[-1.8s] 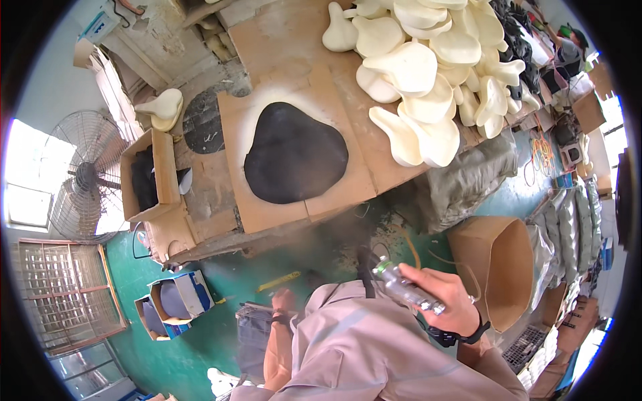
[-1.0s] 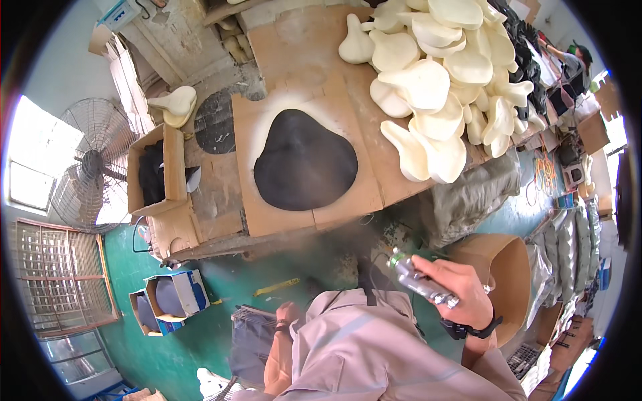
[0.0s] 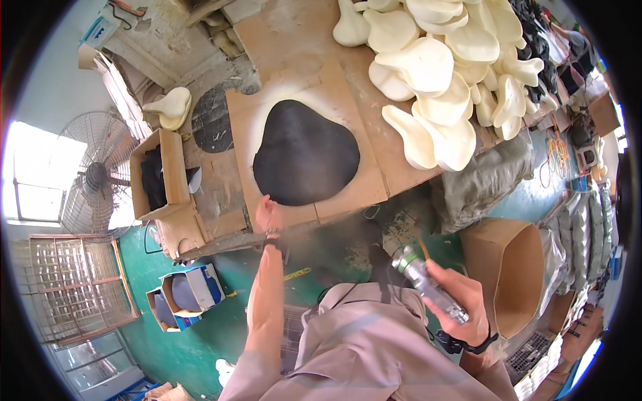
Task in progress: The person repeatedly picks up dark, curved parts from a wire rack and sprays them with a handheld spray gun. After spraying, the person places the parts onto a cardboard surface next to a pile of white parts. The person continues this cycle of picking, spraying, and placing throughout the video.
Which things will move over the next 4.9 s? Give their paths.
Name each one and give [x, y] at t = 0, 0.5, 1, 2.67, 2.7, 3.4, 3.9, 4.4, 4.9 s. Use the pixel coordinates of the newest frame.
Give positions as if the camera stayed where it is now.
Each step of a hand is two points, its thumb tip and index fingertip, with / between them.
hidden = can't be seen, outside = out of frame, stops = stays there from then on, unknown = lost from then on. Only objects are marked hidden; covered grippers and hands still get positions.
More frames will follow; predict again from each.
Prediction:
metal spray gun: [428, 285] [453, 267] [442, 255] [310, 176] [310, 179] [334, 230] [334, 231] [339, 246] [344, 265]
dark fabric saddle cover: [304, 155] [304, 155] [307, 154] [211, 333] [214, 345] [290, 386] outside [342, 367] [329, 367]
left hand: [274, 204]/[266, 200] [278, 199]/[268, 193] [278, 193]/[280, 195] [227, 316]/[225, 307] [230, 327]/[228, 318] [310, 361]/[313, 360] [348, 371]/[349, 370] [382, 326]/[397, 331] [372, 331]/[387, 325]
right hand: [433, 306]/[429, 267] [452, 289]/[455, 246] [446, 280]/[445, 231] [311, 188]/[314, 191] [311, 189]/[314, 191] [344, 231]/[331, 229] [346, 235]/[339, 231] [347, 249]/[343, 245] [349, 267]/[337, 263]

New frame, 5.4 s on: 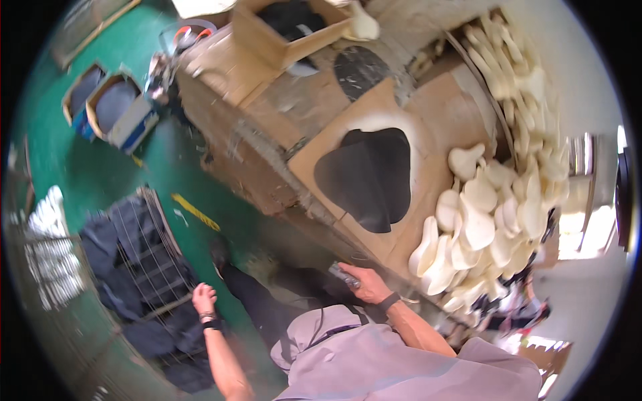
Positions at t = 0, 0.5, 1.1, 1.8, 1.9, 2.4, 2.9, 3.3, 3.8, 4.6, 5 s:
metal spray gun: [344, 276] [395, 252] [394, 254] [394, 253] [394, 254] [395, 252] [395, 250] [392, 251] [427, 292] [460, 326] [465, 311]
dark fabric saddle cover: [359, 183] [359, 183] [353, 179] [376, 178] [380, 178] [372, 172] stops
left hand: [206, 286]/[204, 282] [308, 184]/[300, 172] [309, 163]/[298, 149] [380, 130]/[373, 126] [380, 150]/[380, 137] [367, 169]/[373, 148] [369, 168]/[374, 146] [346, 207]/[345, 197] [342, 200]/[339, 191] [231, 233]/[224, 230] [215, 257]/[212, 255]
right hand: [351, 283]/[342, 265] [395, 259]/[399, 247] [395, 262]/[399, 250] [394, 263]/[399, 251] [393, 264]/[399, 252] [396, 262]/[398, 252] [395, 261]/[397, 252] [393, 261]/[395, 251] [419, 301]/[436, 284] [450, 333]/[468, 312] [454, 323]/[475, 298]

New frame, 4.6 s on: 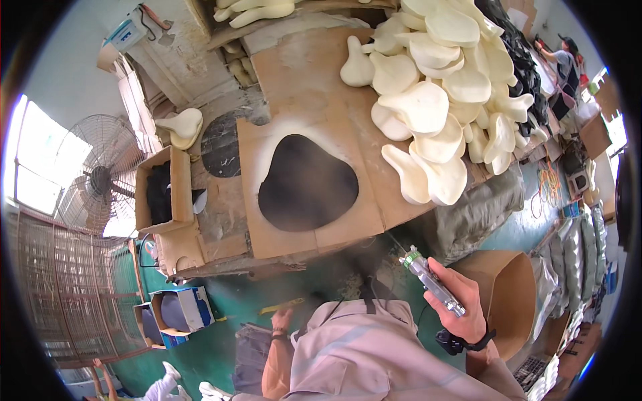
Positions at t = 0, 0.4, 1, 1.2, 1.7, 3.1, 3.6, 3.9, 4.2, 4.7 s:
metal spray gun: [432, 282] [420, 268] [415, 268] [405, 285] [420, 289] [435, 266] [425, 275] [422, 270] [425, 256] [426, 275]
left hand: [289, 310]/[286, 310] [297, 330]/[297, 329] [291, 313]/[295, 317] [296, 320]/[297, 321] [293, 317]/[297, 318] [299, 319]/[302, 322] [296, 310]/[296, 311] [298, 317]/[300, 319] [298, 315]/[300, 317] [298, 310]/[300, 311]
right hand: [428, 295]/[432, 261] [420, 286]/[418, 249] [415, 286]/[411, 247] [410, 298]/[400, 261] [426, 306]/[415, 272] [433, 282]/[429, 251] [430, 286]/[421, 252] [426, 285]/[417, 248] [427, 275]/[421, 236] [436, 284]/[424, 248]

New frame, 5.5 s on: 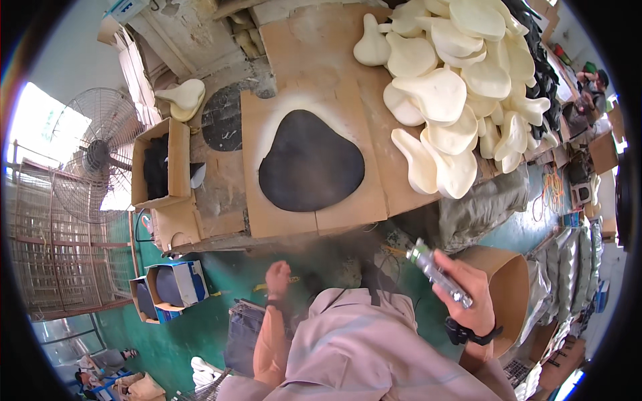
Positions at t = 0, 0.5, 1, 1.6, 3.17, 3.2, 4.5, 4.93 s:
metal spray gun: [438, 274] [453, 274] [442, 251] [387, 241] [343, 257] [341, 257] [310, 294] [300, 310]
dark fabric saddle cover: [310, 164] [310, 164] [307, 158] [247, 161] [265, 372] [265, 374] [287, 345] [279, 351]
left hand: [283, 265]/[284, 263] [280, 206]/[272, 203] [274, 175]/[274, 178] [202, 192]/[202, 179] [275, 371]/[271, 371] [273, 372]/[270, 373] [316, 333]/[315, 332] [294, 327]/[294, 324]
right hand: [441, 298]/[436, 260] [452, 292]/[451, 256] [444, 275]/[437, 235] [395, 251]/[380, 228] [357, 253]/[349, 248] [356, 253]/[346, 248] [318, 295]/[313, 283] [311, 307]/[305, 297]

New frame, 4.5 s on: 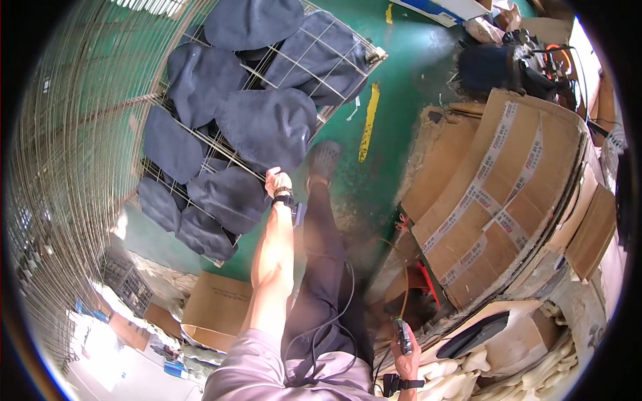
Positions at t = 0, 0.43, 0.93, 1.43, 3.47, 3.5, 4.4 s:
metal spray gun: [403, 337] [403, 349] [431, 375] [436, 363] [438, 377] stops
dark fabric saddle cover: [267, 126] [272, 139] stops
dark fabric saddle cover: [473, 335] [473, 335] [473, 335] [473, 335] [477, 323] [478, 324] [470, 321]
left hand: [274, 175]/[274, 169] [302, 156]/[306, 157] [357, 166]/[359, 163] [303, 241]/[300, 237] [411, 284]/[414, 271] [411, 284]/[414, 272] [375, 262]/[377, 248]
right hand: [395, 340]/[405, 323] [396, 353]/[405, 336] [421, 368]/[435, 360] [429, 356]/[428, 351] [482, 321]/[483, 320] [483, 323]/[484, 321] [460, 337]/[465, 337]

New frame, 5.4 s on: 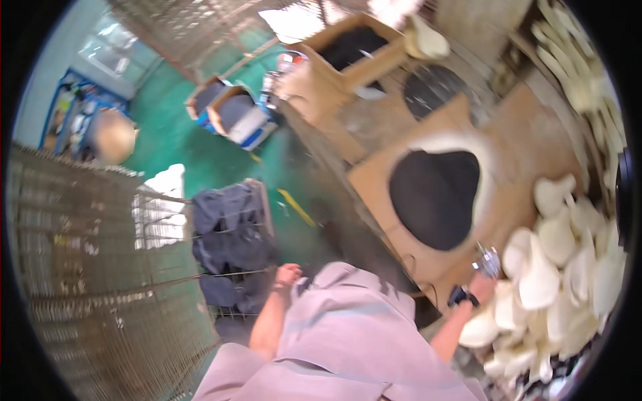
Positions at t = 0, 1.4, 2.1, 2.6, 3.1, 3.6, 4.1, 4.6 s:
metal spray gun: [488, 264] outside [428, 382] [427, 368] [440, 340] [463, 353] [428, 376] [429, 351]
left hand: [294, 272]/[294, 268] [273, 273]/[276, 269] [276, 264]/[279, 261] [274, 272]/[280, 267] [347, 320]/[359, 322] [348, 260]/[360, 260] [292, 224]/[294, 221] [291, 236]/[292, 230]
right hand: [478, 271]/[484, 274] outside [435, 382]/[431, 385] [431, 373]/[428, 378] [437, 346]/[437, 351] [435, 360]/[457, 348] [400, 372]/[431, 362] [399, 357]/[435, 335]

